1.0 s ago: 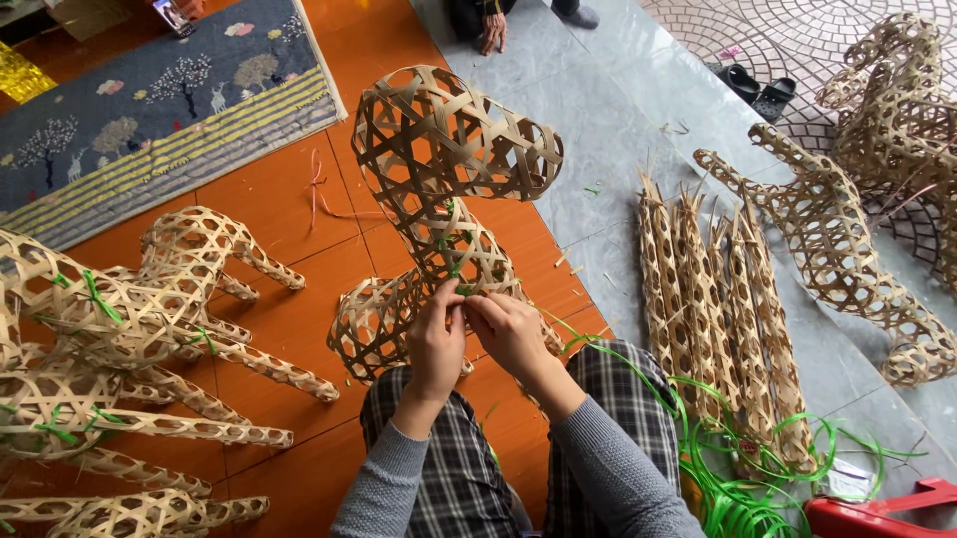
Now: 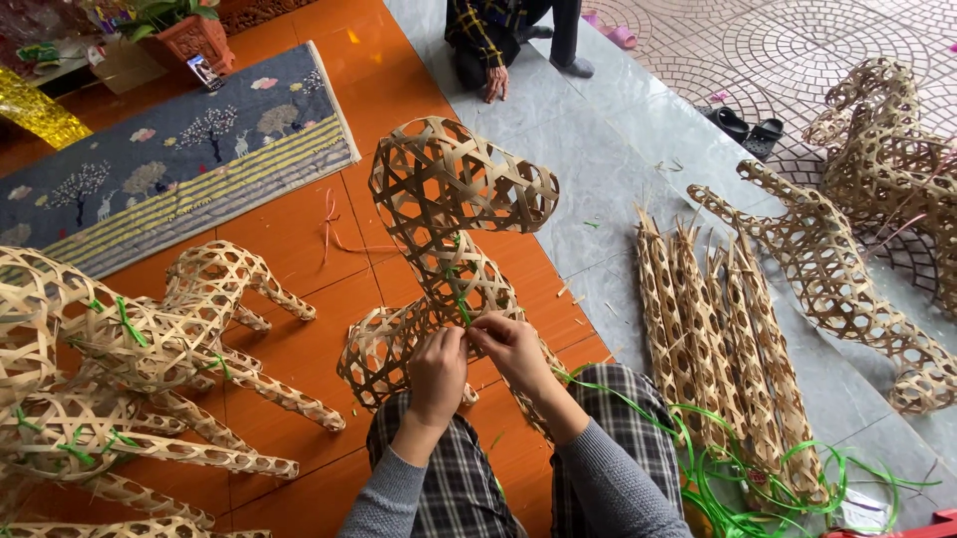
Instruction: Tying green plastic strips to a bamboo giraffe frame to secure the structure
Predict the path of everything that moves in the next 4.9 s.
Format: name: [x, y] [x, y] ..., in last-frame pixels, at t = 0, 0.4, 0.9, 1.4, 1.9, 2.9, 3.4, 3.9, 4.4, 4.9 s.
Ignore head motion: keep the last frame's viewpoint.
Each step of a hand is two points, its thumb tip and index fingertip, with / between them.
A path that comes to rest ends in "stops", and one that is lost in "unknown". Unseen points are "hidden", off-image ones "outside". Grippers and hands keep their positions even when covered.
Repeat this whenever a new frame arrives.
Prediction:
woven bamboo giraffe frame: [449, 266] [448, 261] [450, 260] [449, 267] [466, 255] [444, 244] [459, 254] stops
yellow-handled scissors: hidden hidden hidden hidden hidden [646, 429] [643, 416] [657, 427] [637, 337] [655, 368]
green plastic strip: [576, 377] [577, 349] [575, 373] [591, 406] [600, 419] [567, 383] [550, 383] [538, 393] [528, 391] [541, 398]
green plastic strip: hidden hidden hidden hidden hidden hidden hidden [643, 375] [672, 304] [625, 348]
left hand: [466, 339]/[465, 337] [463, 339]/[464, 350] [477, 339]/[482, 344] [474, 340]/[479, 352] [475, 340]/[475, 361] [470, 332]/[472, 335] [472, 331]/[474, 331] [472, 335]/[476, 337] [473, 337]/[478, 337] [476, 339]/[480, 345]
right hand: [466, 332]/[459, 331] [486, 314]/[493, 300] [481, 355]/[477, 349] [491, 358]/[488, 354] [494, 382]/[509, 363] [649, 465]/[656, 456] [648, 445]/[657, 417] [639, 432]/[639, 433] [622, 350]/[623, 345] [628, 397]/[650, 341]

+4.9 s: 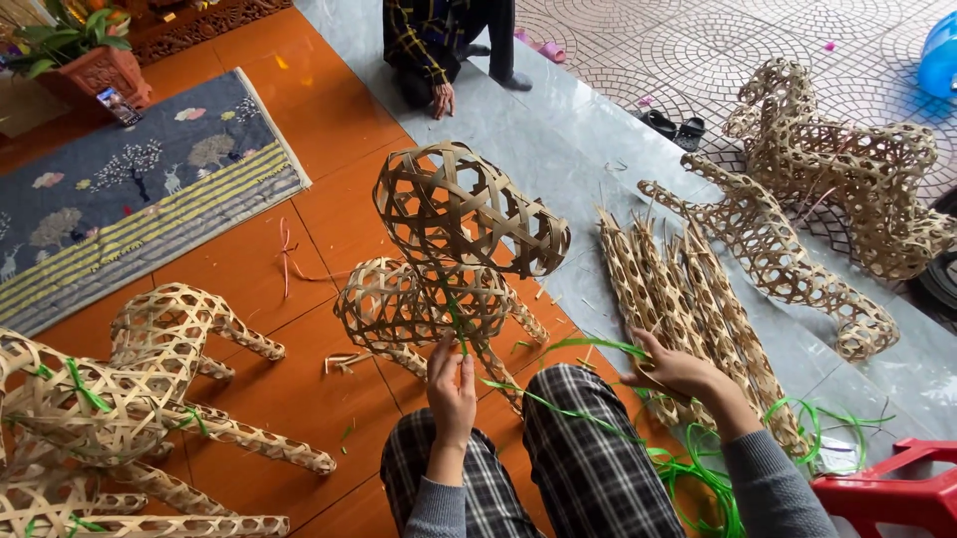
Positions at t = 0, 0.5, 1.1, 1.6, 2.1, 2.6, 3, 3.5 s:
woven bamboo giraffe frame: [446, 273] [446, 273] [447, 274] [442, 276] [454, 272] [454, 275] [470, 274] [469, 275]
yellow-handled scissors: [641, 359] [653, 342] [696, 237] [705, 242] [557, 353] [518, 348] [533, 354] [514, 355]
green plastic strip: [610, 344] [627, 333] [739, 203] hidden hidden hidden hidden hidden
left hand: [468, 356]/[472, 361] [466, 359]/[471, 360] [468, 358]/[471, 364] [469, 360]/[472, 368] [468, 358]/[477, 366] [468, 361]/[473, 373] [463, 360]/[478, 351] [484, 358]/[491, 361]
right hand: [622, 391]/[631, 333] [663, 379]/[666, 325] [686, 291]/[705, 236] [657, 267]/[720, 214] [548, 370]/[536, 348] [508, 362]/[499, 358] [518, 372]/[514, 358] [512, 392]/[530, 363]

